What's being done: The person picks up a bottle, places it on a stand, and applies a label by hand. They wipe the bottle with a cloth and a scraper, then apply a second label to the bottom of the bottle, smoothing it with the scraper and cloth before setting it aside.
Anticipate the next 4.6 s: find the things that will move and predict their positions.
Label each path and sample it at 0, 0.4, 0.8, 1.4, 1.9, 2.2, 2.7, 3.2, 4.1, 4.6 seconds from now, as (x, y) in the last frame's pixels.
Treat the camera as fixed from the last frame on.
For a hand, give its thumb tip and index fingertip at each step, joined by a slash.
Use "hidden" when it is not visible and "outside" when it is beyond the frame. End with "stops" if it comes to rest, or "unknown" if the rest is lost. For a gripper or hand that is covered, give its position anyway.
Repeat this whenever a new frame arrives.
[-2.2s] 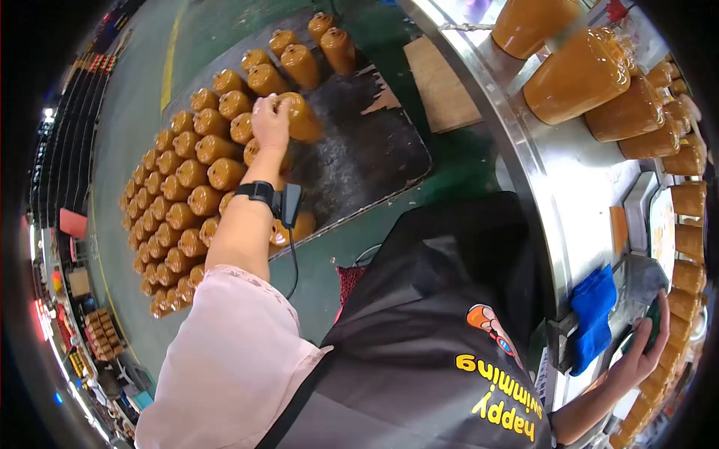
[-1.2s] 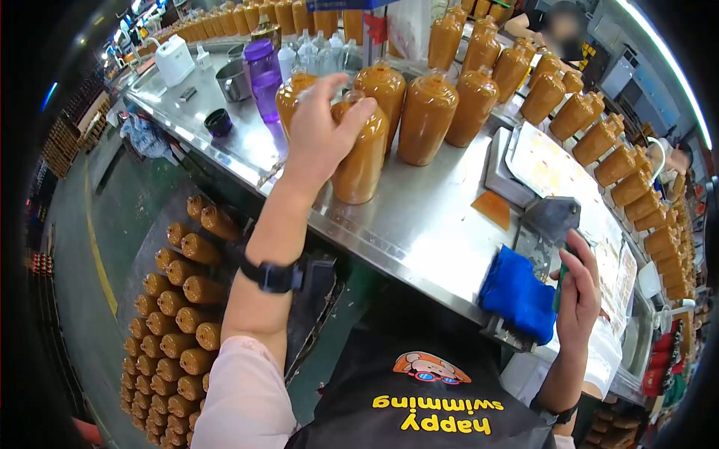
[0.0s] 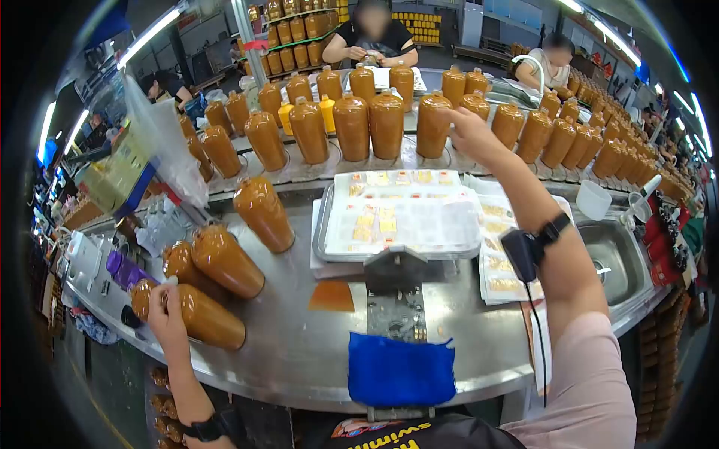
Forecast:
brown ceramic bottle: (473, 112) (451, 128) (458, 133) (396, 354) (397, 333) (396, 330) (397, 328) (401, 329) stops
gold Chinese character label: hidden hidden hidden (419, 244) (424, 226) (427, 218) (448, 210) (497, 196) (474, 292) (408, 322)
small white cloth: (158, 310) (130, 320) (225, 275) hidden hidden hidden hidden hidden hidden hidden
left hand: (172, 289)/(172, 286) (158, 337)/(137, 314) (259, 314)/(236, 272) (381, 309)/(410, 309) (388, 298)/(397, 291) (387, 297)/(397, 289) (386, 297)/(397, 288) (382, 297)/(395, 289) (385, 294)/(401, 285) (414, 345)/(363, 286)
right hand: (451, 127)/(438, 111) (415, 100)/(414, 94) (463, 96)/(474, 91) (431, 270)/(426, 262) (416, 235)/(391, 234) (455, 236)/(435, 232) (475, 208)/(479, 202) (511, 186)/(515, 188) (490, 289)/(499, 282) (414, 298)/(424, 294)

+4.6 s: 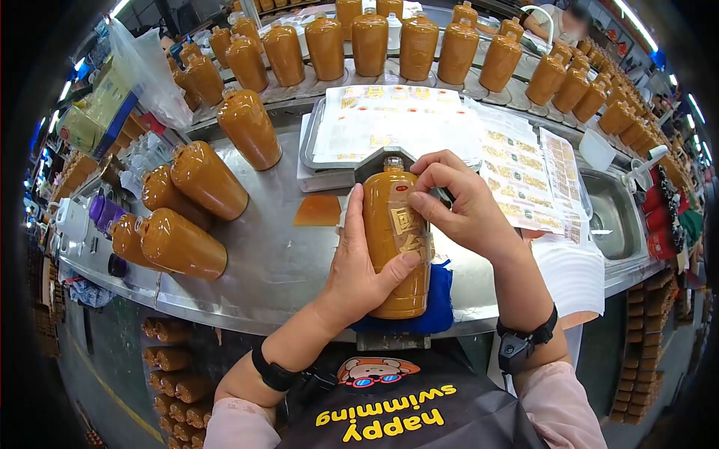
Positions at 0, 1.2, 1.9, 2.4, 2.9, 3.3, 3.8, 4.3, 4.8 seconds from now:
small white cloth: hidden hidden hidden hidden hidden hidden (353, 179) (383, 161) (371, 169)
left hand: (414, 257)/(356, 189) (395, 242)/(360, 184) (395, 244)/(360, 185) (392, 239)/(361, 187) (387, 236)/(361, 187) (389, 237)/(360, 186) (383, 240)/(347, 176) (384, 181)/(383, 158) (382, 194)/(388, 171)
right hand: (414, 199)/(426, 196) (411, 194)/(421, 191) (415, 193)/(422, 187) (418, 239)/(428, 186) (413, 246)/(428, 187) (410, 249)/(428, 186) stops

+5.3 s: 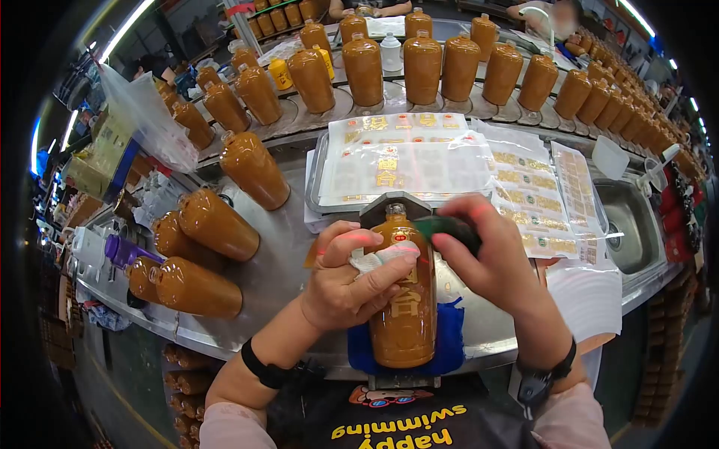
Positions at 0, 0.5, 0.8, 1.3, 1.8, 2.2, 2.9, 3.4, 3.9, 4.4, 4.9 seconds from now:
gold strip label with green seal: hidden hidden hidden hidden (523, 167) (523, 167) (523, 167) (517, 157) (520, 155) (519, 144) (391, 387)
green scraper: (447, 233) (463, 247) (462, 242) (391, 293) (436, 271) (442, 264) (477, 247) hidden hidden hidden (510, 341)
small white cloth: (384, 257) (390, 225) (394, 253) (346, 271) (368, 280) (408, 311) (352, 306) (351, 302) (353, 300) (353, 303) hidden
left hand: (400, 285)/(413, 261) (395, 250)/(413, 226) (405, 293)/(424, 256) (362, 303)/(356, 261) (395, 332)/(387, 272) (421, 377)/(435, 317) (403, 354)/(364, 293) (393, 346)/(365, 291) (399, 350)/(371, 292) (401, 367)/(367, 289) (369, 373)/(376, 367)
right hand: (437, 239)/(441, 209) (461, 233)/(462, 222) (459, 233)/(458, 220) (409, 314)/(404, 299) (440, 255)/(437, 256) (444, 248)/(445, 242) (482, 258)/(478, 240) (540, 163)/(554, 164) (542, 152)/(549, 149) (536, 135)/(536, 130) (473, 337)/(479, 330)

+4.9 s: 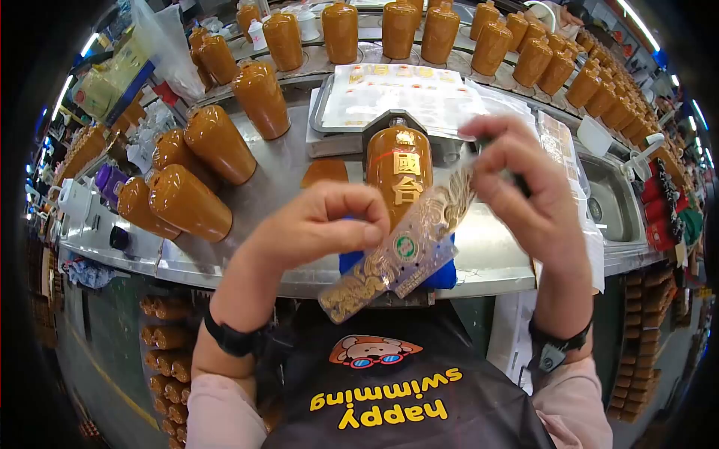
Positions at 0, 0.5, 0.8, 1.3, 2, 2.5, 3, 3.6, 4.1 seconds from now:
gold strip label with green seal: (402, 246) (408, 245) (408, 228) (407, 228) (406, 229) (407, 228) (407, 229) (397, 228) (389, 227)
green scraper: (515, 185) (511, 215) (488, 233) (479, 237) (474, 236) (446, 219) (446, 219) (441, 223) (436, 226)
left hand: (379, 233)/(383, 234) (398, 260)/(394, 258) (383, 228)/(375, 235) (378, 224)/(367, 230) (382, 222)/(369, 228) (381, 222)/(368, 228) (380, 222)/(366, 228) (376, 216)/(363, 195) (396, 266)/(360, 192)
right hand: (481, 178)/(485, 178) (482, 216)/(483, 212) (469, 232)/(471, 232) (460, 236)/(464, 235) (455, 235)/(459, 236) (424, 227)/(431, 189) (425, 225)/(429, 190) unknown

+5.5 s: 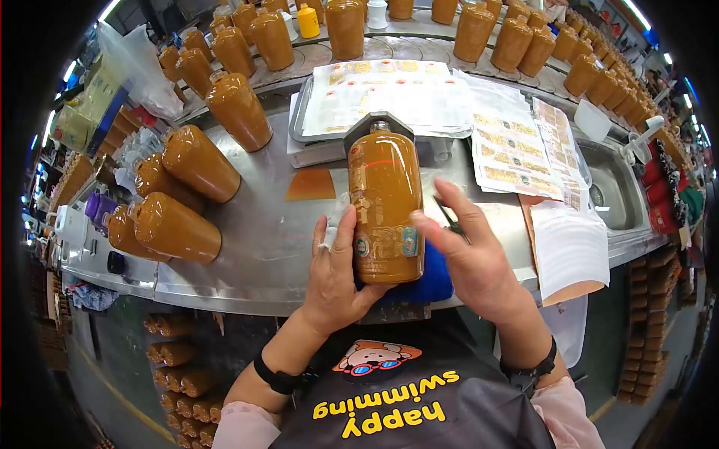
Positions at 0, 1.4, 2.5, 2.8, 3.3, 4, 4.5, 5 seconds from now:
gold strip label with green seal: (380, 244) (391, 241) (407, 241) (411, 241) (403, 241) (407, 240) (397, 241) (387, 241)
green scraper: (448, 218) (455, 236) (444, 244) (451, 236) (456, 232) (446, 254) (452, 238) (422, 267)
small white cloth: (330, 233) (336, 225) (412, 249) (382, 233) (362, 213) (361, 232) (394, 251) (337, 221)
left hand: (397, 284)/(350, 208) (400, 284)/(348, 207) (408, 278)/(441, 253) (402, 278)/(413, 231) (408, 279)/(399, 202) (410, 284)/(399, 230) (407, 279)/(425, 249) (387, 277)/(354, 208)
right hand: (439, 246)/(423, 215) (435, 236)/(437, 228) (446, 232)/(444, 218) (453, 220)/(451, 207) (454, 223)/(455, 208) (447, 248)/(438, 228) (448, 234)/(451, 213) (420, 282)/(411, 258)

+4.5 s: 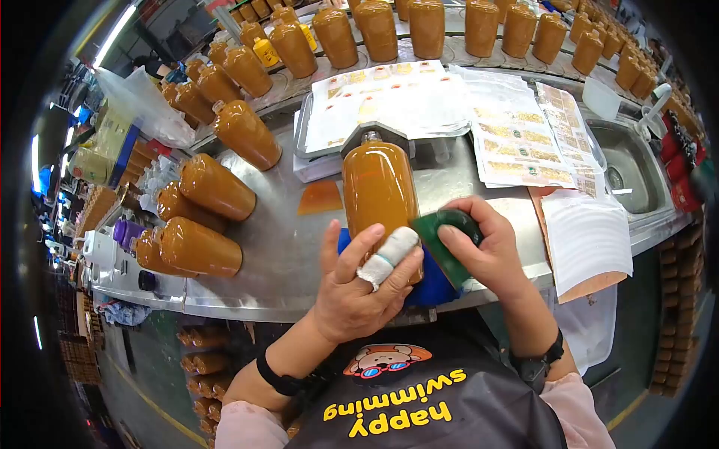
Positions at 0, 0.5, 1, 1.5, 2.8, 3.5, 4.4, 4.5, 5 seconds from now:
gold Chinese character label: hidden hidden (365, 192) (383, 188) hidden hidden hidden hidden hidden
gold strip label with green seal: (390, 247) (381, 248) (374, 251) (393, 249) (381, 250) (357, 254) (359, 253) (366, 252) (352, 254)
green scraper: (446, 240) (408, 272) (413, 233) (436, 199) (427, 246) stops
small white cloth: (388, 257) (333, 232) (328, 228) (328, 236) hidden (318, 228) (307, 224) (313, 225) (325, 249)
left hand: (404, 283)/(417, 253) (387, 282)/(343, 220) (395, 284)/(340, 213) (397, 285)/(341, 214) (358, 247)/(340, 200) (328, 246)/(340, 208) (341, 256)/(343, 247) (346, 248)/(342, 244) (347, 251)/(344, 238)
right hand: (441, 237)/(443, 215) (408, 287)/(396, 264) (411, 227)/(408, 208) (428, 196)/(433, 178) (420, 233)/(425, 227) stops

